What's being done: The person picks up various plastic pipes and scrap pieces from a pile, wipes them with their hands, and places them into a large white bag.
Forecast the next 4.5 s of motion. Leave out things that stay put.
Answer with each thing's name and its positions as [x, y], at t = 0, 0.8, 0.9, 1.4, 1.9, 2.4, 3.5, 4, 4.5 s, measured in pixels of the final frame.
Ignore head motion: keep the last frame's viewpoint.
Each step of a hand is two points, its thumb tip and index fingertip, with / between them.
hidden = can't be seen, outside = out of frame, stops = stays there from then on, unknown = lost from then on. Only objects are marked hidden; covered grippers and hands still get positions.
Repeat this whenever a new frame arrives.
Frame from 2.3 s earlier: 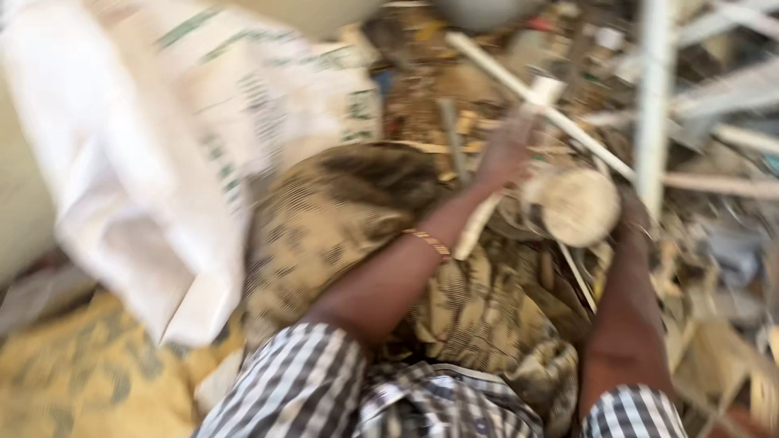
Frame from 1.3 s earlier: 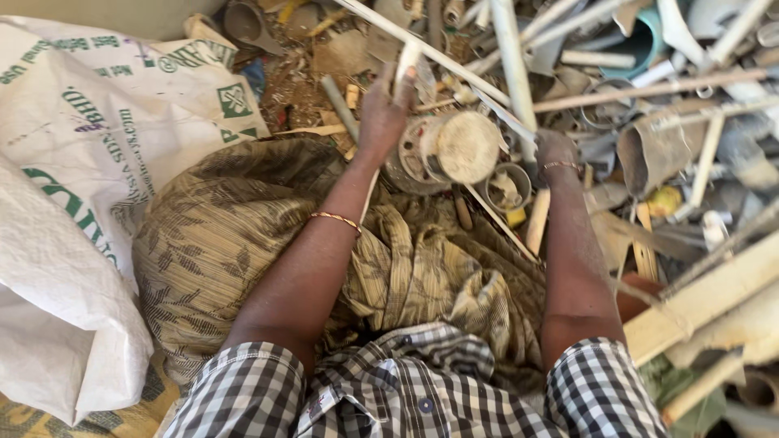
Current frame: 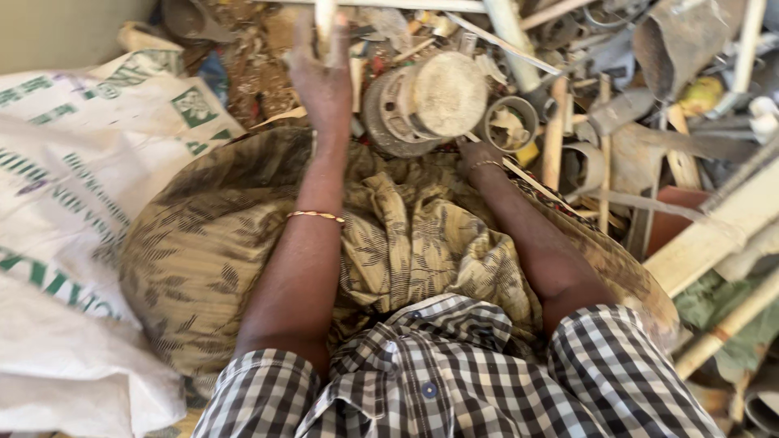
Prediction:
short white plastic pipe: [325, 24] [316, 22] [317, 18] outside outside [262, 20] [397, 139] [370, 94] [385, 95]
thin cream-coloured blade tool: hidden hidden hidden hidden hidden [402, 64] [502, 228] [461, 192] [472, 189]
left hand: [341, 26]/[310, 15] [330, 16]/outside [330, 15]/outside outside outside outside [438, 168]/[448, 146] [448, 177]/[446, 143] [451, 167]/[368, 97]
right hand: [460, 161]/[462, 143] [450, 176]/[438, 160] [441, 186]/[435, 172] [312, 88]/[308, 83] [306, 68]/[307, 53] [435, 73]/[428, 53] [516, 253]/[519, 233] [503, 226]/[488, 202] [486, 214]/[479, 190]

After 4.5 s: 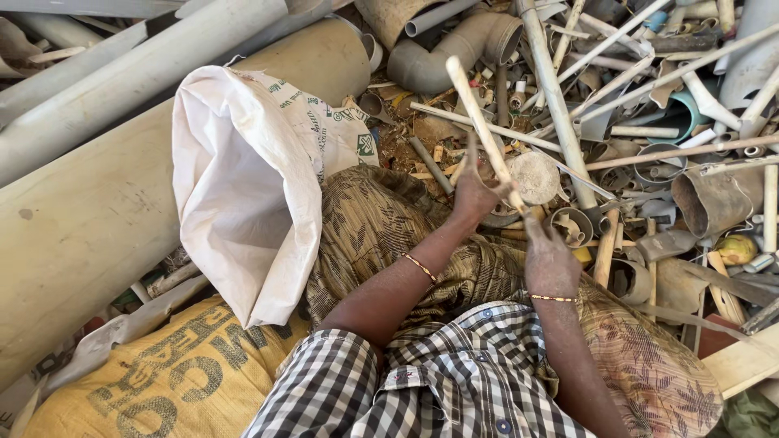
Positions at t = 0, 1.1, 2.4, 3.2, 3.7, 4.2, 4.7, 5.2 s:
short white plastic pipe: [483, 131] [473, 134] [467, 149] [471, 145] [478, 131] [477, 131] [470, 133] [465, 127]
thin cream-coloured blade tool: [526, 215] [534, 201] [519, 209] [525, 212] [518, 208] [519, 206] [529, 203] [514, 205]
left hand: [515, 184]/[472, 134] [519, 174]/[508, 163] [485, 159]/[479, 152] [492, 158]/[483, 155] [498, 153]/[500, 154] [498, 157]/[500, 152] [493, 160]/[486, 150] [487, 157]/[487, 147]
right hand: [533, 237]/[531, 218] [535, 210]/[540, 204] [511, 203]/[502, 206] [523, 204]/[514, 215] [520, 208]/[510, 218] [522, 202]/[509, 215] [526, 203]/[524, 205] [516, 211]/[517, 212]

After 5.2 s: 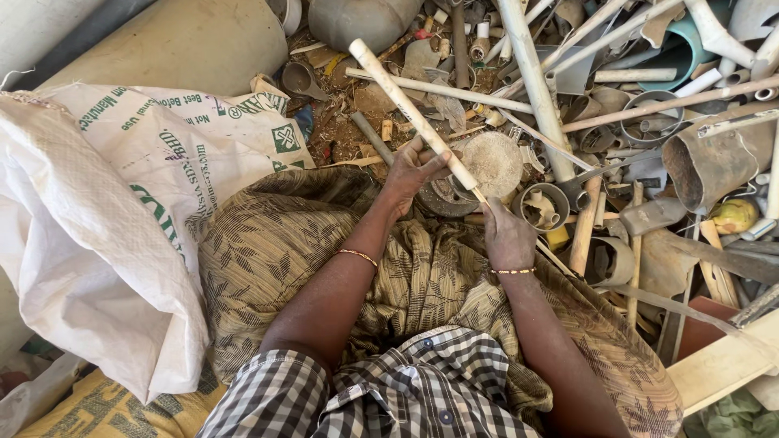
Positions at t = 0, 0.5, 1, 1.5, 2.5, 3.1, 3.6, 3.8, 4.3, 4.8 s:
short white plastic pipe: [414, 116] [349, 106] [434, 152] [453, 171] [460, 167] [472, 154] [465, 159] [469, 171] [484, 172] [490, 174]
thin cream-coloured blade tool: [482, 200] [593, 153] [522, 176] [507, 178] [498, 179] [514, 171] [515, 174] [516, 171] [525, 162] [488, 189]
left hand: [443, 151]/[443, 137] [392, 111]/[389, 104] [464, 152]/[460, 135] [454, 156]/[461, 133] [468, 173]/[466, 159] [431, 129]/[459, 142] [426, 156]/[426, 148] [431, 184]/[431, 171] [452, 199]/[444, 175] [465, 198]/[459, 171]
right hand: [484, 208]/[486, 206] [577, 193]/[571, 190] [527, 201]/[534, 189] [519, 204]/[521, 201] [500, 201]/[502, 206] [511, 201]/[516, 196] [514, 201]/[518, 200] [512, 202]/[516, 201] [514, 193]/[517, 199] [498, 194]/[500, 197]

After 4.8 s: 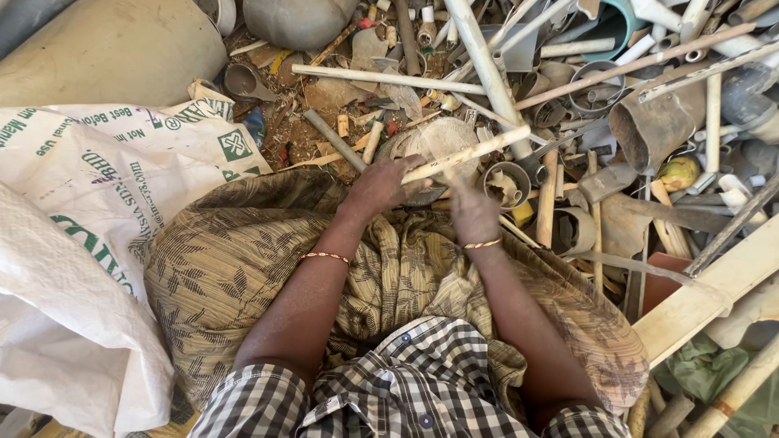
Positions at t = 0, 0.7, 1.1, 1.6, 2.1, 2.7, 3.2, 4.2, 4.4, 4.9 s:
short white plastic pipe: [453, 159] [456, 157] [449, 154] [440, 157] [440, 159] [429, 162] [430, 141] [41, 264] [101, 262] hidden
thin cream-coloured blade tool: [454, 174] [465, 166] [485, 152] [472, 156] [467, 159] [459, 162] [475, 150] [517, 119] [519, 115] [509, 121]
left hand: [430, 186]/[422, 159] [422, 180]/[416, 160] [418, 175]/[409, 151] [416, 171]/[410, 153] [418, 175]/[415, 157] [419, 171]/[412, 151] [406, 161]/[407, 162] [47, 307]/[42, 283] [87, 297]/[86, 280] [100, 211]/[86, 195]
right hand: [464, 178]/[467, 181] [468, 179]/[470, 182] [476, 178]/[480, 185] [471, 175]/[474, 181] [469, 175]/[472, 182] [472, 178]/[472, 183] [468, 169]/[469, 162] [511, 154]/[510, 152] [513, 149]/[513, 142] [506, 151]/[508, 146]

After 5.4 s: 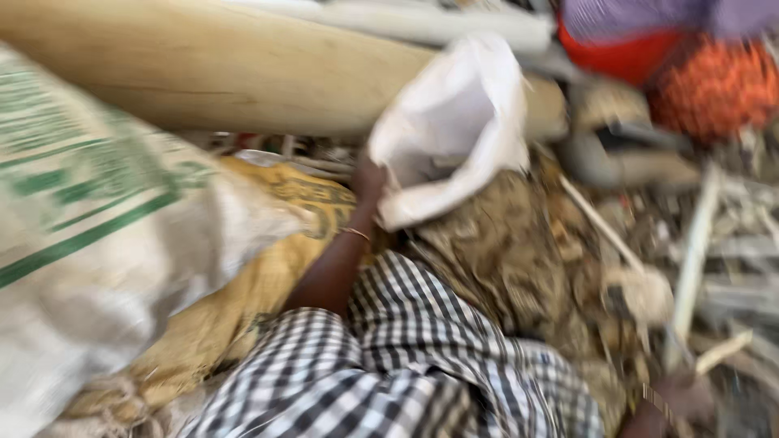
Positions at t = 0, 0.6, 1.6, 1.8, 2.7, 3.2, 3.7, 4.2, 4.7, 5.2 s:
thin cream-coloured blade tool: [723, 352] outside [667, 365] [655, 341] [683, 337] [661, 339] [689, 378] [722, 424] outside outside
long pale grey pipe with dark elbow: [694, 262] [694, 262] [694, 262] [694, 262] [753, 299] [730, 287] [724, 292] [763, 321] [763, 389] [737, 414]
left hand: [393, 173]/[373, 153] [546, 179]/[566, 155] [661, 259]/[671, 252] [671, 259]/[678, 249] [674, 254]/[682, 244] [667, 251]/[676, 244] stops
right hand: [697, 367]/[702, 369] outside [665, 383]/[661, 379] [662, 365]/[664, 354] [695, 360]/[701, 357] [676, 355]/[679, 357] [677, 334]/[702, 352] [728, 362]/[752, 373] outside outside

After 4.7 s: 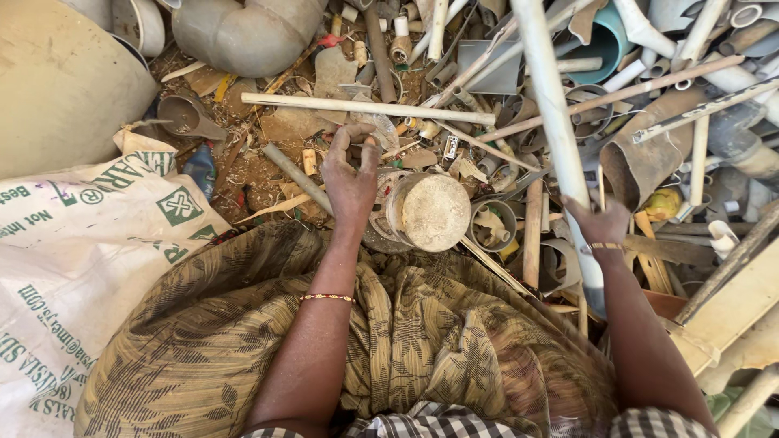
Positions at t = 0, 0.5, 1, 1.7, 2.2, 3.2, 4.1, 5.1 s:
thin cream-coloured blade tool: [601, 189] [579, 229] [561, 192] [537, 143] [540, 145] [617, 253] [485, 215] [583, 185]
long pale grey pipe with dark elbow: [557, 128] [557, 156] [565, 150] [565, 150] [565, 150] [508, 186] [515, 202] [515, 202]
left hand: [370, 145]/[373, 131] [375, 142]/[377, 129] [376, 141]/[376, 129] [377, 139]/[380, 126] [375, 142]/[379, 130] [385, 210]/[391, 206] [271, 259]/[275, 253] [494, 263]/[503, 247]
right hand: [562, 202]/[593, 199] [570, 237]/[586, 240] [534, 163]/[537, 159] [515, 163]/[527, 164] [522, 161]/[521, 166] [587, 248]/[578, 255] [491, 241]/[504, 230] [550, 201]/[564, 211]

